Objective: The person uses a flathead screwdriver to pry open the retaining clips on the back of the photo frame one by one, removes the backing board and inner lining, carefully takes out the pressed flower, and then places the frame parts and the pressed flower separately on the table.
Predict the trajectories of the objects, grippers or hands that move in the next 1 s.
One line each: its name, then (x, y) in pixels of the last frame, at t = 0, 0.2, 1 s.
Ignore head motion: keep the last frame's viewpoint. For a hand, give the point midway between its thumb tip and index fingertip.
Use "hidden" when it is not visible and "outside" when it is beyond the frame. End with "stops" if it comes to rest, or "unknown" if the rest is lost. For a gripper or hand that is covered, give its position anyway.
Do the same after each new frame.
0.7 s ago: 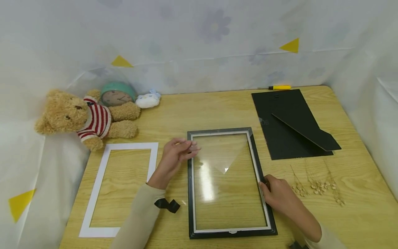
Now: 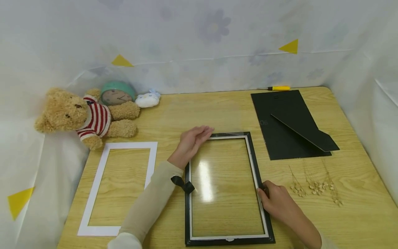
clear plastic sheet: (201, 115) (205, 113) (211, 113)

